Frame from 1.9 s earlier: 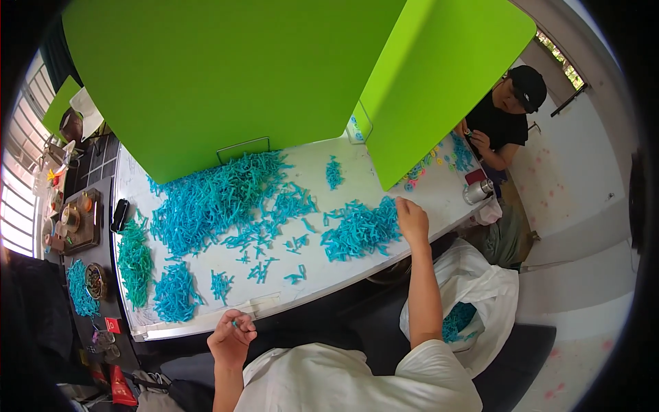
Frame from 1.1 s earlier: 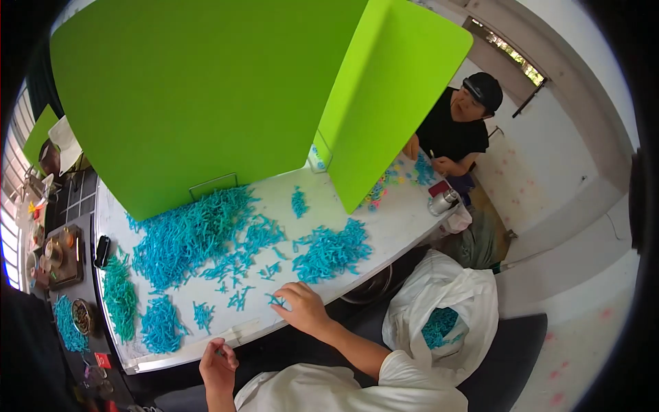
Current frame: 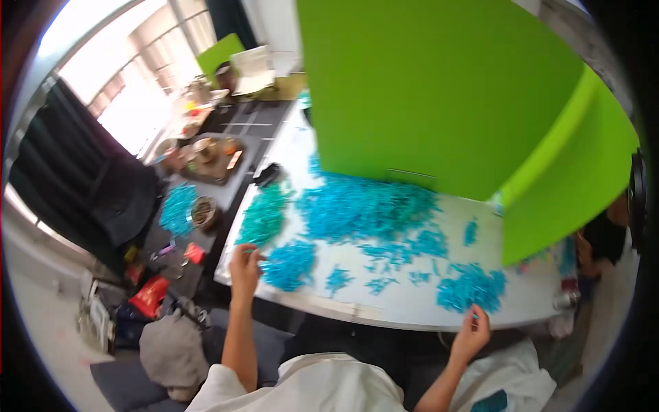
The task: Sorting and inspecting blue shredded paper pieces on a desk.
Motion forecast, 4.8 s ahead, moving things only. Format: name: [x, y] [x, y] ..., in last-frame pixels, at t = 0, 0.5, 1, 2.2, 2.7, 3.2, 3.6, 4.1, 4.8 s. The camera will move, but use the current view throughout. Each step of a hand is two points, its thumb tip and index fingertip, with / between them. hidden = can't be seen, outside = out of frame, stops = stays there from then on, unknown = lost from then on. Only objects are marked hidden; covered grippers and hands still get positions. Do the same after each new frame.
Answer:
blue paper strip: hidden hidden hidden hidden [403, 309] [371, 314] [378, 317] stops
left hand: [257, 252]/[256, 249] [251, 218]/[254, 213] [305, 278]/[311, 275] [421, 260]/[427, 258] [389, 308]/[396, 305] [368, 311]/[370, 313] [376, 314]/[377, 316] [373, 319]/[371, 320] [373, 311]/[371, 306]
right hand: [470, 314]/[474, 307] [446, 312]/[446, 307] [415, 316]/[417, 311] [415, 297]/[420, 296] [404, 313]/[406, 314] [384, 324]/[386, 323] [382, 323]/[383, 322] [375, 325]/[379, 326] [381, 321]/[371, 315]

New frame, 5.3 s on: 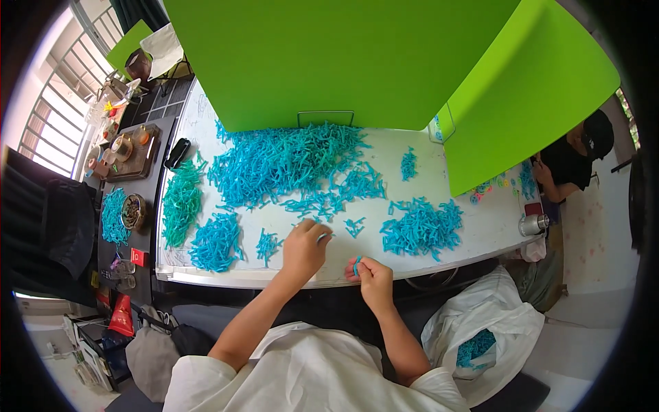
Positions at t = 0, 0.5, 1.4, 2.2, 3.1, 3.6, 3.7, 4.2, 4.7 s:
blue paper strip: hidden hidden hidden [311, 274] [322, 289] [340, 279] [358, 269] [357, 251] hidden
left hand: [327, 237]/[327, 234] [336, 233]/[337, 232] [352, 214]/[358, 205] [307, 274]/[311, 271] [321, 291]/[319, 293] [328, 274]/[326, 263] [323, 256]/[321, 247] [332, 222]/[331, 219] [324, 261]/[329, 253]
right hand: [355, 265]/[352, 264] [356, 260]/[360, 251] [373, 271]/[371, 269] [329, 279]/[330, 275] [323, 297]/[327, 296] [336, 287]/[331, 280] [354, 275]/[353, 271] [363, 254]/[364, 240] [343, 227]/[342, 218]

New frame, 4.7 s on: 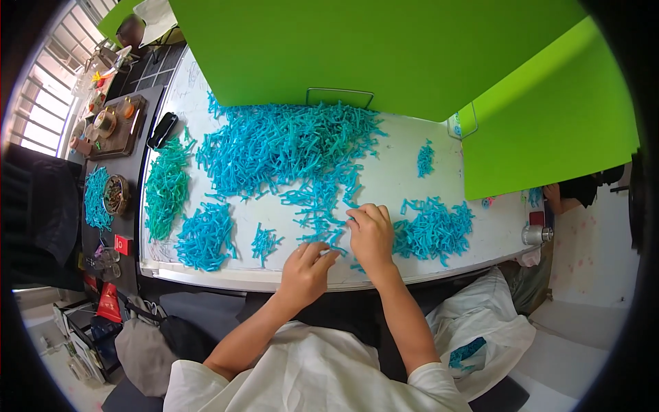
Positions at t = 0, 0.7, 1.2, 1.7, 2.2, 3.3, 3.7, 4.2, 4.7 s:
blue paper strip: hidden [333, 226] [363, 223] hidden hidden hidden hidden hidden hidden
left hand: [328, 261]/[335, 255] [302, 278]/[310, 274] [299, 278]/[307, 276] [297, 280]/[304, 277] [290, 224]/[291, 219] [316, 264]/[312, 254] [307, 265]/[310, 261] stops
right hand: [351, 223]/[351, 214] [334, 226]/[336, 223] [372, 214]/[367, 212] [340, 212]/[341, 207] [364, 222]/[365, 224] [365, 207]/[358, 216] [358, 179]/[362, 174] [361, 196]/[363, 186] [355, 196]/[359, 191]

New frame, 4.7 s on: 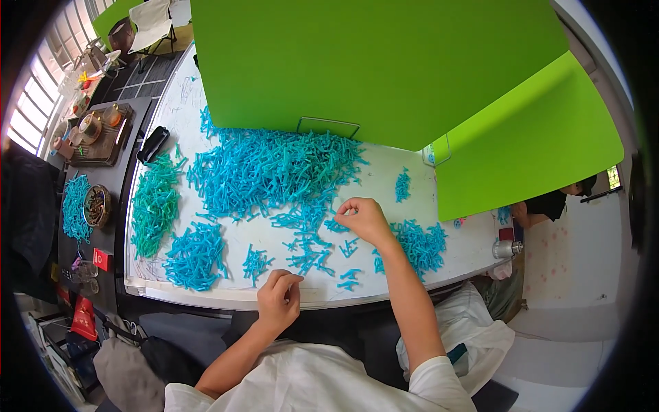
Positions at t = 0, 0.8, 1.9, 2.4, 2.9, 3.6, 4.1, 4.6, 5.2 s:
teal paper strip: hidden [355, 219] [377, 206] [372, 181] [365, 190] [348, 255] [309, 275] [306, 293] hidden
left hand: [295, 284]/[300, 281] [295, 284]/[301, 281] [295, 284]/[301, 283] [294, 287]/[301, 283] [297, 284]/[305, 282] [300, 281]/[303, 277] [298, 253]/[318, 246] [292, 263]/[309, 264] [155, 181]/[154, 182]
right hand: [338, 220]/[342, 215] [359, 216]/[350, 209] [381, 195]/[379, 198] [358, 177]/[364, 180] [358, 192]/[362, 193] [346, 235]/[340, 238] [303, 269]/[303, 264] [311, 304]/[306, 287] [343, 293]/[341, 292]

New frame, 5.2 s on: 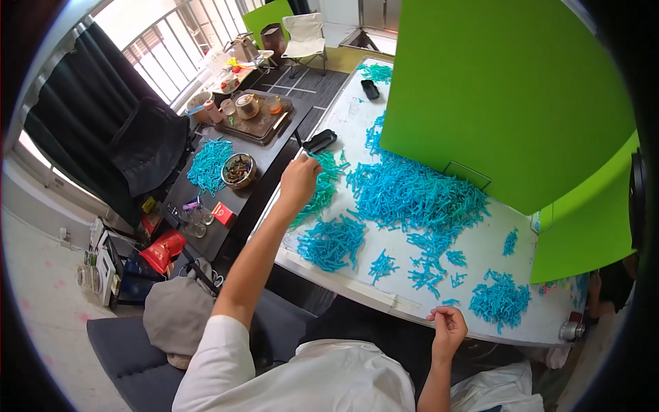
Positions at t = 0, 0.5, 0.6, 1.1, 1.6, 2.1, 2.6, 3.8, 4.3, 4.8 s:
blue paper strip: hidden [442, 309] [442, 309] [434, 310] [403, 302] [399, 295] [405, 294] [425, 300] [435, 301] [435, 301]
left hand: [317, 170]/[314, 170] [310, 169]/[317, 163] [329, 182]/[335, 175] [406, 304]/[412, 302] [403, 305]/[401, 301] [399, 299]/[396, 297] [405, 300]/[404, 294] [425, 305]/[426, 296] [431, 290]/[433, 281] [417, 274]/[420, 263]
right hand: [439, 313]/[438, 312] [463, 321]/[465, 317] [463, 321]/[468, 315] [441, 314]/[445, 308] [429, 308]/[430, 307] [460, 275]/[463, 273] [440, 271]/[443, 268] [467, 286]/[469, 285] [448, 314]/[450, 312] [434, 313]/[436, 312]

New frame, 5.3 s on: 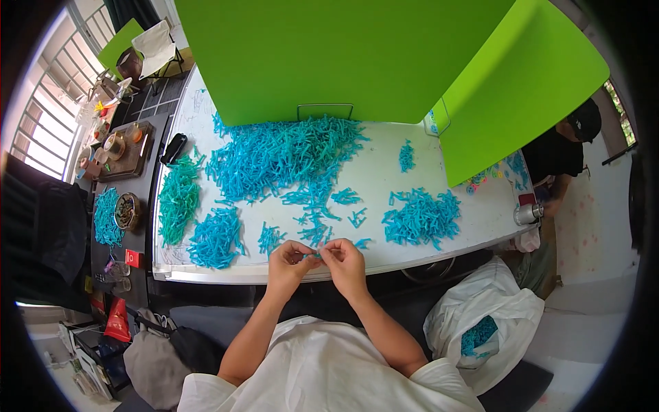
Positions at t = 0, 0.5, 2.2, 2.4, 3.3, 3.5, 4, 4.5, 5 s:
blue paper strip: [313, 253] [301, 270] [322, 275] [321, 274] [366, 259] [368, 260] [377, 248] [375, 248] hidden
left hand: [313, 258]/[309, 252] [294, 275]/[296, 265] [321, 278]/[318, 279] [321, 278]/[318, 279] [304, 251]/[301, 248] [302, 250]/[300, 248] [312, 217]/[316, 215] [306, 217]/[309, 214] [302, 261]/[303, 258]
right hand: [323, 251]/[325, 250] [313, 255]/[315, 253] [323, 282]/[329, 282] [324, 283]/[329, 283] [367, 262]/[360, 261] [370, 262]/[370, 268] [377, 251]/[373, 247] [370, 253]/[375, 246] [371, 257]/[373, 249]

